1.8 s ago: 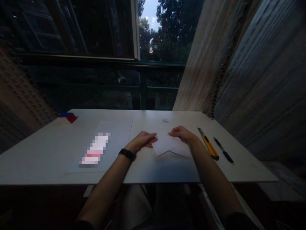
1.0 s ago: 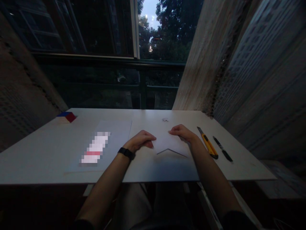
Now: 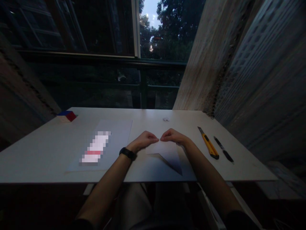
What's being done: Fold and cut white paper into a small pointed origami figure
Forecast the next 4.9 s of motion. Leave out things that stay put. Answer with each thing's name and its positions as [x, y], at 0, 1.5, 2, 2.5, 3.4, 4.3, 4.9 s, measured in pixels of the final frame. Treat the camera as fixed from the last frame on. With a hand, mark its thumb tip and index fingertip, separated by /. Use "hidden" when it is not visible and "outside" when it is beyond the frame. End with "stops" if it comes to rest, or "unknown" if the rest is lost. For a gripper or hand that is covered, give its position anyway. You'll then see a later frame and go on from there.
folded white paper: [165, 149] [162, 134] [164, 138] [164, 139] [156, 137] [153, 142] [155, 144]
yellow utility knife: [209, 144] [209, 144] [209, 144] [209, 144] [206, 139] [227, 134] [208, 135]
left hand: [160, 140]/[158, 143] [156, 135]/[154, 136] [157, 139]/[155, 140] [158, 134]/[157, 139] [152, 133]/[151, 138] [151, 144]/[151, 140] [151, 145]/[152, 141]
right hand: [162, 141]/[161, 142] [169, 130]/[170, 130] [166, 128]/[169, 131] [167, 128]/[168, 132] [204, 144]/[208, 141] [218, 140]/[227, 138] [206, 140]/[210, 136]

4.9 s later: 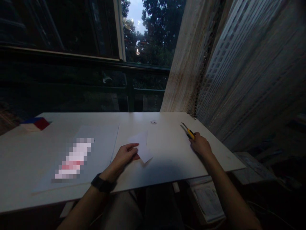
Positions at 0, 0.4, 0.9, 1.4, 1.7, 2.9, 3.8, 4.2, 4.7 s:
folded white paper: [143, 148] [153, 154] [150, 157] [148, 151] [146, 151] [150, 154] [150, 155] [150, 156] hidden
yellow utility knife: [191, 135] [199, 133] [163, 143] [167, 149] [170, 152] [162, 155] [161, 158] stops
left hand: [139, 150]/[139, 145] [141, 158]/[150, 147] [142, 156]/[146, 148] [140, 146]/[138, 149] [140, 145]/[138, 148] [149, 154]/[152, 144] unknown
right hand: [190, 139]/[194, 136] [195, 133]/[197, 133] [165, 147]/[164, 141] [168, 154]/[164, 147] [172, 156]/[167, 149] [165, 158]/[160, 153] [163, 161]/[159, 156] [163, 161]/[159, 157] [166, 162]/[160, 158]

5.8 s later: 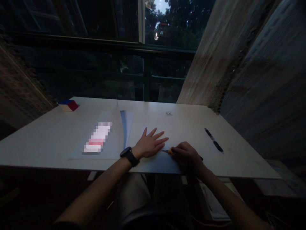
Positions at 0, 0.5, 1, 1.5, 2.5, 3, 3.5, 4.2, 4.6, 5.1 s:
yellow utility knife: [173, 152] [173, 153] [172, 154] [170, 153] [176, 153] [177, 156] [179, 157] [179, 157] [178, 156] [174, 154]
right hand: [175, 154]/[171, 150] [175, 156]/[172, 152] [174, 156]/[171, 151] [172, 155]/[170, 150] [180, 158]/[178, 152] [174, 147]/[171, 142] [169, 140]/[169, 139] [165, 139]/[165, 137] [179, 159]/[178, 149] [175, 159]/[174, 152]

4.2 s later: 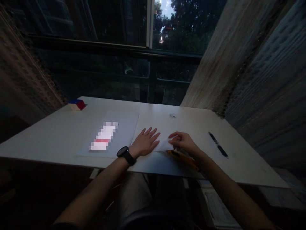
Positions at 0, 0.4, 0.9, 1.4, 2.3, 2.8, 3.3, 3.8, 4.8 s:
folded white paper: [163, 145] [162, 146] [162, 146] [161, 146] [161, 147] [161, 147] [161, 147] [169, 165] [153, 137]
yellow utility knife: [183, 159] [181, 158] [177, 156] [176, 157] [173, 157] [172, 157] [176, 163] [197, 145] [186, 147]
right hand: [169, 141]/[169, 139] [183, 161]/[182, 151] [178, 161]/[177, 154] [178, 161]/[176, 154] [177, 161]/[175, 156] [177, 161]/[175, 156] [186, 164]/[181, 158] [203, 152]/[200, 147] [190, 153]/[189, 148]

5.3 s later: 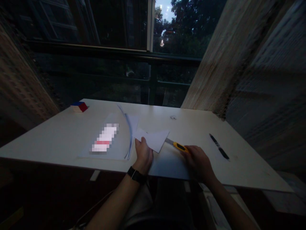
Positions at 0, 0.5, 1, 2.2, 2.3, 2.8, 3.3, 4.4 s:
folded white paper: [153, 139] [156, 143] [161, 151] [163, 150] [163, 150] [163, 150] [163, 150] hidden
yellow utility knife: [180, 147] [175, 149] [177, 149] [175, 154] [175, 154] [175, 156] stops
left hand: [144, 137]/[143, 130] [151, 143]/[150, 141] [165, 150]/[174, 147] [164, 148]/[169, 141] [164, 148]/[169, 141] unknown
right hand: [184, 152]/[183, 148] [180, 153]/[178, 149] [181, 152]/[179, 147] [179, 159]/[175, 152] [179, 159]/[175, 152] [180, 160]/[175, 153] stops

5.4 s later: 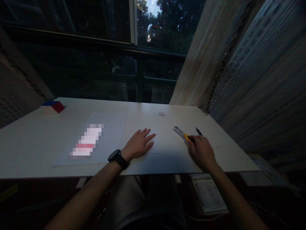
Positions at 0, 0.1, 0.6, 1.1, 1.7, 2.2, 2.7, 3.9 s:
folded white paper: [152, 146] [152, 146] [152, 145] [155, 147] [150, 141] [137, 132] [137, 136] [134, 136]
yellow utility knife: [187, 137] [191, 136] [196, 137] [203, 147] [203, 147] [203, 147] [203, 147] [207, 131]
white paper strip: hidden hidden hidden hidden hidden [156, 152] [171, 134] [181, 130]
left hand: [153, 144]/[156, 135] [152, 143]/[155, 134] [151, 141]/[154, 134] [156, 157]/[155, 138] [151, 143]/[153, 134] [132, 123]/[136, 127] [134, 128]/[131, 118] [180, 129]/[179, 134]
right hand: [187, 143]/[187, 139] [191, 140]/[193, 138] [195, 140]/[200, 142] [163, 133]/[163, 130] [157, 139]/[158, 133] [150, 155]/[151, 142] [178, 136]/[179, 140] [204, 136]/[209, 138]

